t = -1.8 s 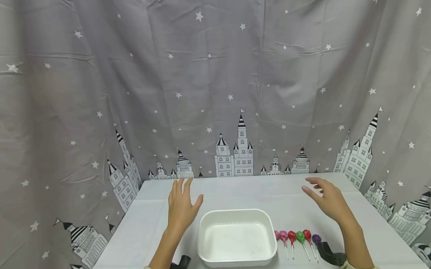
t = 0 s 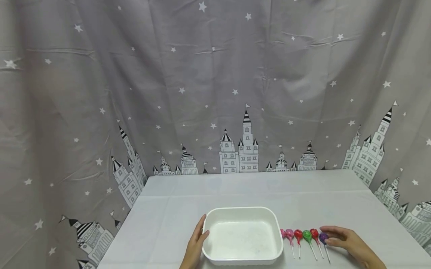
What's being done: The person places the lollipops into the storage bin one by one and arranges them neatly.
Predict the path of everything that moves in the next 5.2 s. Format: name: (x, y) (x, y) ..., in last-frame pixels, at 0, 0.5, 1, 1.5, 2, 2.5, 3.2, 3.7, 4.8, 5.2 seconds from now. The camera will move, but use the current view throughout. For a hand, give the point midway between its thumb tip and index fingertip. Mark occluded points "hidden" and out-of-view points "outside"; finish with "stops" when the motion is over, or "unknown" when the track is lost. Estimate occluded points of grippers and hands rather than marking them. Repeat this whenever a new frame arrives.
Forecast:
purple lollipop: (324, 240) (324, 239) (325, 240) (326, 241) (327, 242) (324, 235) (309, 211) (291, 201) (258, 201) (249, 203)
right hand: (314, 233) (312, 236) (313, 236) (314, 237) (316, 238) (314, 231) (299, 208) (282, 199) (250, 199) (240, 202)

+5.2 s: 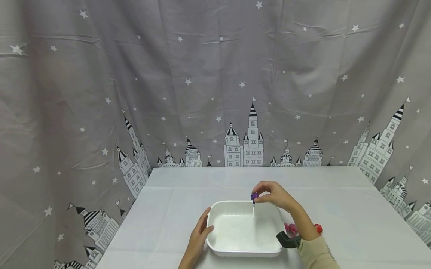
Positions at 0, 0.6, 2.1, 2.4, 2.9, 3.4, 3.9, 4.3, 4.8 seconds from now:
purple lollipop: (255, 198) (241, 199) (221, 214) (220, 216) (220, 221) (219, 223) stops
right hand: (245, 196) (232, 197) (212, 212) (210, 214) (210, 219) stops

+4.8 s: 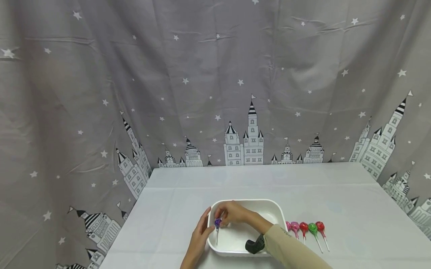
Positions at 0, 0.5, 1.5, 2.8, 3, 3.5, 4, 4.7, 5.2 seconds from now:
right hand: (211, 221) (211, 221) (212, 215) (275, 182) (289, 185) (310, 198) (314, 217) (310, 224) (310, 226)

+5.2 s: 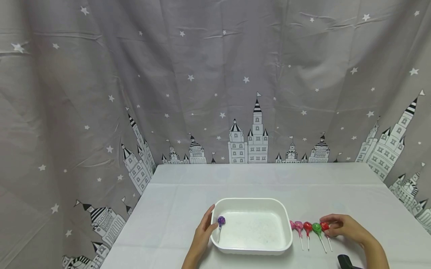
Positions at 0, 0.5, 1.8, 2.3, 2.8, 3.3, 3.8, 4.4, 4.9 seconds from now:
red lollipop: (325, 228) (326, 228) (321, 210) (309, 204) (293, 199) (272, 194) (259, 197) (242, 201) (231, 210)
right hand: (314, 226) (315, 226) (310, 207) (299, 201) (284, 196) (262, 192) (250, 195) (233, 200) (222, 208)

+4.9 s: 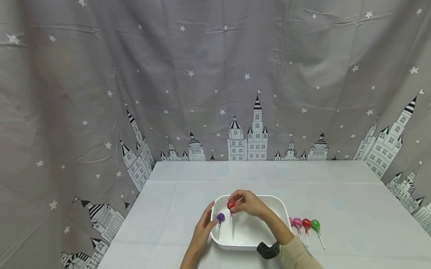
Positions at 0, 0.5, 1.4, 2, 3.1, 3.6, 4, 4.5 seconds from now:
red lollipop: (231, 207) (229, 213) (228, 216) stops
right hand: (222, 205) (221, 211) (221, 214) (221, 214) (222, 215) (223, 213) (225, 203) (254, 192)

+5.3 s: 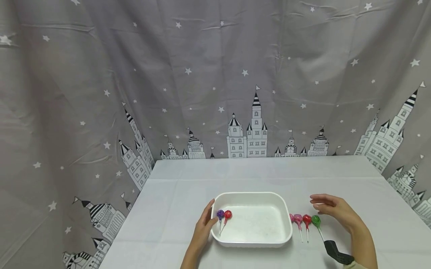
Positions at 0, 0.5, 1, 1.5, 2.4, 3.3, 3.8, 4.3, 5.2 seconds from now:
green lollipop: (316, 221) (316, 221) (316, 221) (316, 221) (317, 221) (317, 211) (303, 197) (278, 191) (245, 194)
right hand: (303, 200) (309, 213) (308, 218) (307, 218) (308, 219) (307, 208) (294, 195) (269, 189) (237, 192)

